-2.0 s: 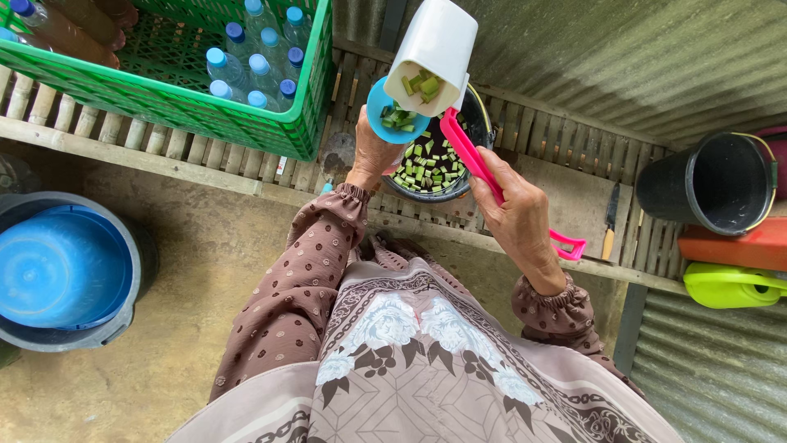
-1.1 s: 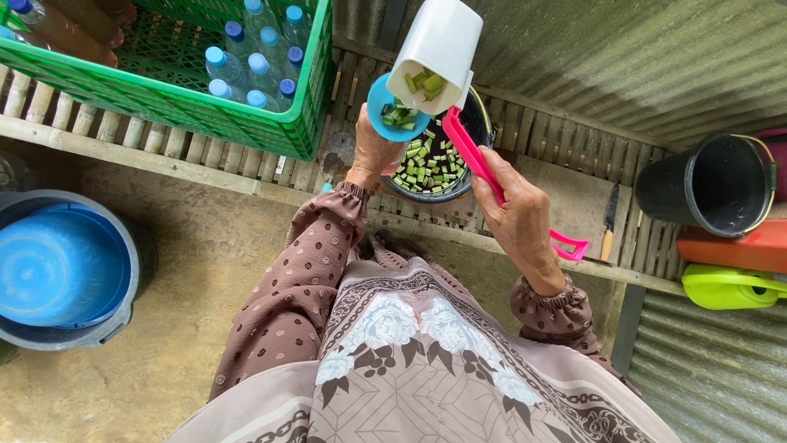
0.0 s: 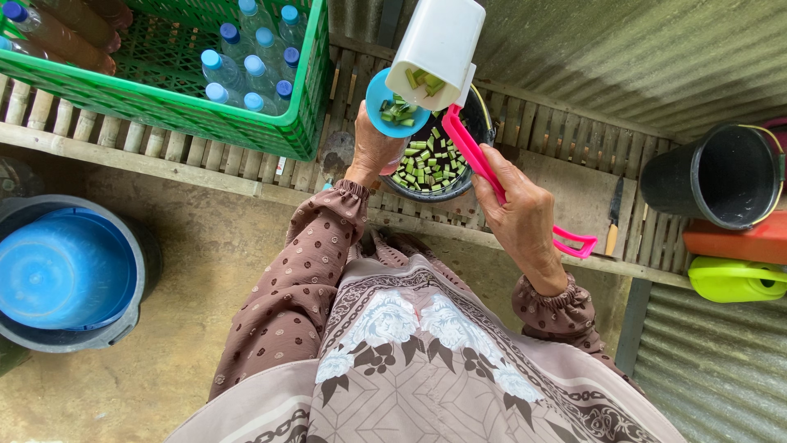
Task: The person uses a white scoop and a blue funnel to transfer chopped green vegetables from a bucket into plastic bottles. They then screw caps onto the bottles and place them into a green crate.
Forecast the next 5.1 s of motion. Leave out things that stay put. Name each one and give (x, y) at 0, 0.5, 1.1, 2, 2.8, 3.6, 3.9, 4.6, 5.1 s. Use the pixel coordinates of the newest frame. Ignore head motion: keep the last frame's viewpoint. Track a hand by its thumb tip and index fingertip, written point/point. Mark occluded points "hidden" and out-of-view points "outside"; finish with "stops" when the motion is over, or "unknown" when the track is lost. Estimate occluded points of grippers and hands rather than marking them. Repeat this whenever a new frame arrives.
white scoop with pink handle: (438, 68) (439, 68) (439, 69) (441, 124) (470, 89) (473, 56) (438, 63) stops
blue funnel: (396, 105) (394, 104) (394, 104) (376, 105) (391, 99) (402, 103) stops
right hand: (474, 176)/(484, 145) (475, 178)/(485, 147) (473, 179)/(484, 148) (461, 172)/(461, 162) (495, 163)/(493, 147) (510, 163)/(505, 138) (478, 170)/(480, 137) (479, 169)/(488, 137) (478, 169)/(487, 139)

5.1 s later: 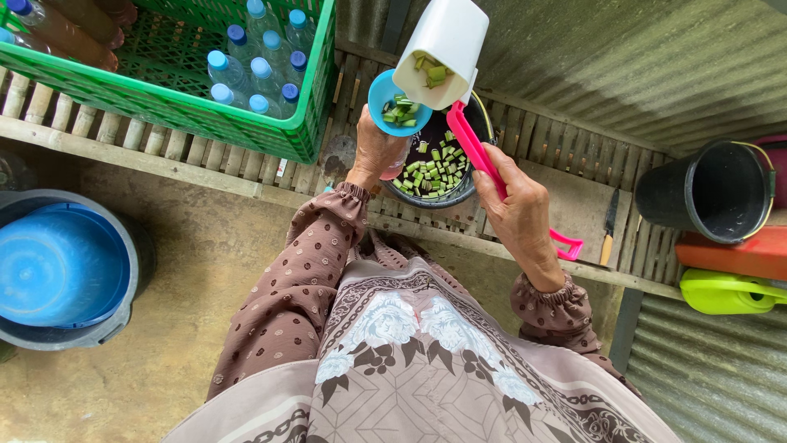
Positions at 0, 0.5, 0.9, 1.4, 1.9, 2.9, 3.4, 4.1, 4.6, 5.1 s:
white scoop with pink handle: (443, 66) (437, 68) (428, 64) (437, 70) (432, 74) (432, 75) (438, 73) (437, 73) (475, 88) (424, 135)
blue funnel: (398, 105) (393, 104) (388, 104) (399, 105) (396, 104) (393, 105) (394, 104) (400, 107) (390, 104) (373, 100)
clear plastic bottle: (392, 166) (389, 163) (384, 162) (383, 164) (377, 165) (376, 163) (375, 163) (380, 160) (376, 159) (375, 150)
left hand: (414, 122)/(405, 112) (411, 121)/(395, 103) (404, 119)/(390, 104) (413, 121)/(405, 111) (406, 122)/(403, 115) (404, 123)/(400, 116) (403, 122)/(401, 116) (410, 124)/(407, 118) (401, 122)/(390, 109) (392, 119)/(387, 108)
right hand: (475, 173)/(484, 143) (471, 175)/(478, 144) (463, 172)/(471, 143) (457, 179)/(469, 150) (447, 181)/(460, 154) (444, 184)/(457, 158) (446, 183)/(462, 156) (444, 185)/(457, 159) (462, 179)/(473, 162) (438, 172)/(439, 172)

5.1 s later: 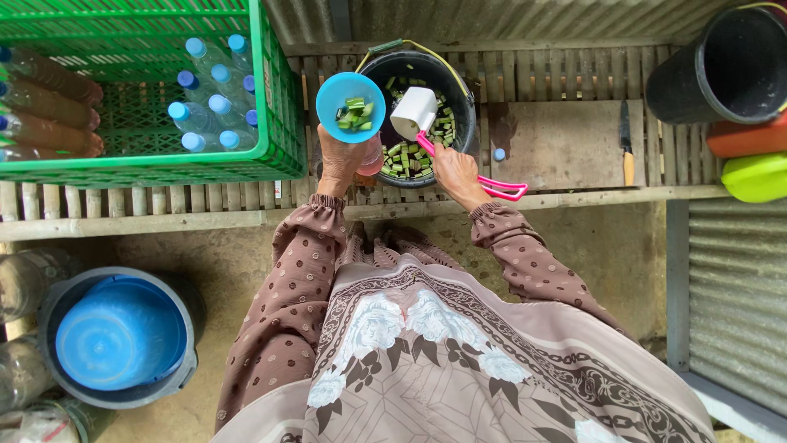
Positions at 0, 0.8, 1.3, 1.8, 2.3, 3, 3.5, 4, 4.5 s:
white scoop with pink handle: (416, 119) (443, 86) (392, 67) stops
blue funnel: (350, 107) (363, 103) (370, 106) stops
right hand: (440, 153)/(441, 152) (484, 160)/(478, 143) (451, 167)/(447, 136) stops

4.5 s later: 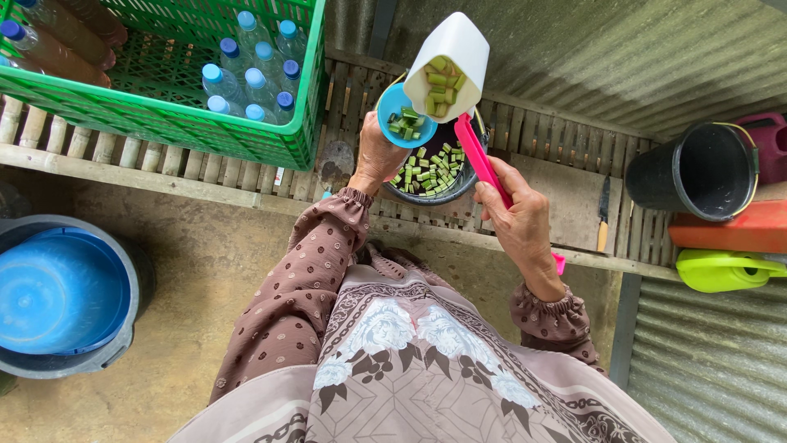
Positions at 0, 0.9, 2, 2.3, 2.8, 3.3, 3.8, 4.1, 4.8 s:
white scoop with pink handle: (450, 81) (445, 81) (442, 85) (450, 84) (444, 86) (452, 83) (445, 92) (472, 103) (435, 142)
blue funnel: (406, 117) (404, 118) (405, 118) (406, 117) (405, 118) (406, 116) (406, 120) (396, 119) (377, 120)
left hand: (417, 131)/(409, 121) (418, 132)/(410, 122) (421, 133)/(413, 123) (418, 132)/(413, 124) (419, 131)/(411, 124) (419, 130)/(412, 123) (420, 134)/(412, 125) (411, 136)/(395, 120) (402, 137)/(397, 126)
right hand: (479, 186)/(483, 158) (475, 189)/(481, 157) (473, 187)/(483, 158) (480, 189)/(486, 160) (473, 192)/(483, 161) (478, 193)/(488, 162) (475, 196)/(484, 167) (480, 177)/(484, 161) (451, 179)/(449, 173)

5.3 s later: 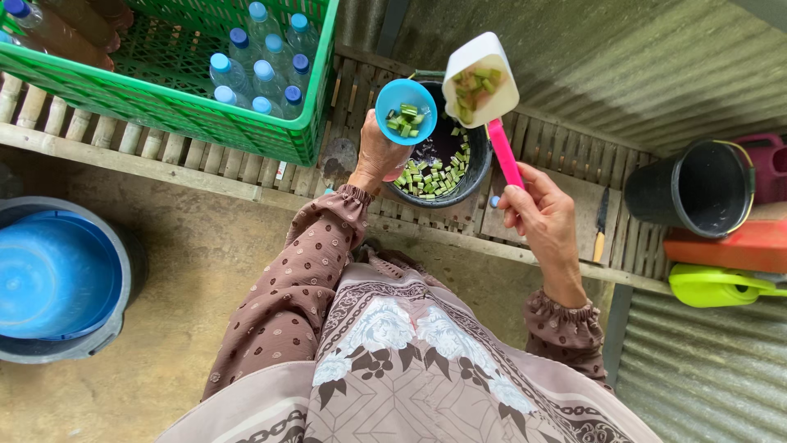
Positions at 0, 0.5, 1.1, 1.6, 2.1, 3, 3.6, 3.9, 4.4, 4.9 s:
white scoop with pink handle: (483, 91) (446, 82) (444, 83) (445, 83) (447, 85) (445, 85) (453, 83) (448, 85) (455, 82) (448, 86)
right hand: (513, 189)/(511, 165) (475, 187)/(483, 155) (474, 189)/(481, 158) stops

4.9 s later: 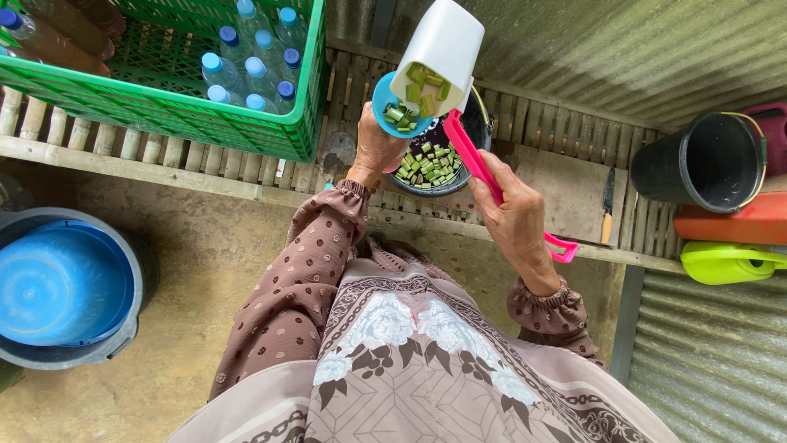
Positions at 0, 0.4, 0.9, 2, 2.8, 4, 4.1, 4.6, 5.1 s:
white scoop with pink handle: (440, 74) (442, 72) (444, 74) (454, 109) (458, 117) (444, 76) stops
right hand: (471, 181)/(482, 151) (473, 181)/(484, 150) (475, 182)/(483, 152) (470, 169)/(471, 155) (485, 170)/(480, 160) (479, 182)/(488, 149) stops

